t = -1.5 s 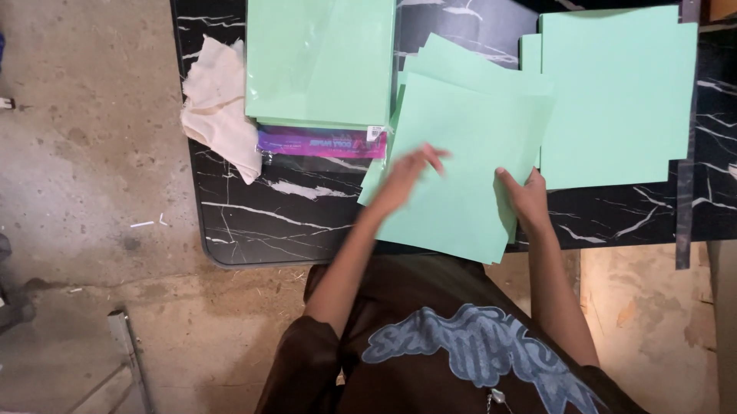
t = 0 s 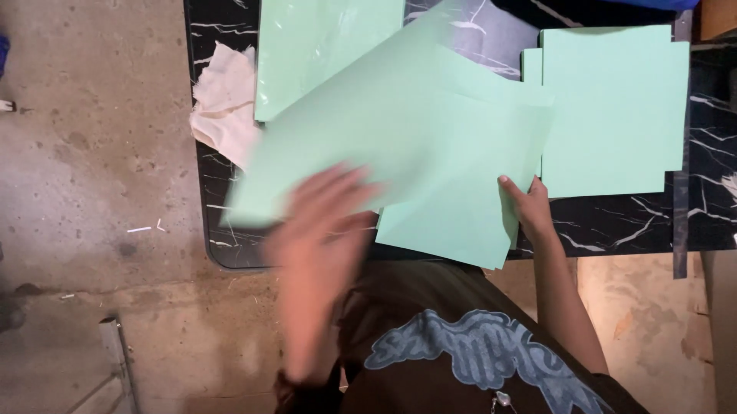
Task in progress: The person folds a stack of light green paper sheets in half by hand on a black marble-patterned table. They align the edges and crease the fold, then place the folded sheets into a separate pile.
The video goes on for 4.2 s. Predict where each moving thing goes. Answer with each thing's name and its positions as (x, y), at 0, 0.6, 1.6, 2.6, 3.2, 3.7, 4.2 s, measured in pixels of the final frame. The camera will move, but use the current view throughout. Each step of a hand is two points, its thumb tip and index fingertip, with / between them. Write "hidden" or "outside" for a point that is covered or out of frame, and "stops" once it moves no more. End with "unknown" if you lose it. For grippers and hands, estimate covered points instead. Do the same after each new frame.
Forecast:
light green paper sheet: (343, 129) (468, 164) (461, 152) hidden hidden hidden hidden
light green paper sheet: hidden hidden (333, 57) (395, 154) (461, 152) stops
left hand: (365, 216)/(372, 184) (476, 224)/(476, 224) (296, 120)/(300, 128) (478, 227)/(471, 221) (459, 218)/(455, 200) (283, 115)/(292, 129) (305, 126)/(309, 137)

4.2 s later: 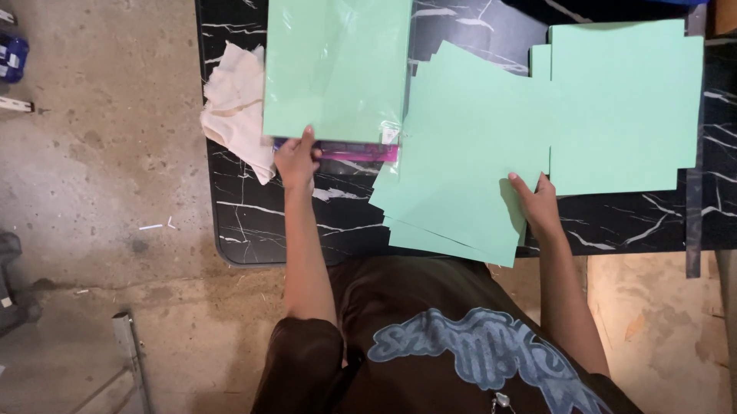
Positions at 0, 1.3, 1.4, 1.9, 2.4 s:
light green paper sheet: (337, 60) (451, 160) (452, 162) (475, 165) (474, 149)
left hand: (311, 128)/(315, 139) (462, 217)/(472, 212) (463, 227)/(475, 224) (494, 226)/(509, 230) (467, 220)/(482, 219)
right hand: (510, 176)/(515, 177) (536, 167)/(516, 187) (536, 163)/(529, 169) (538, 165)/(525, 175) (515, 177)/(515, 175)

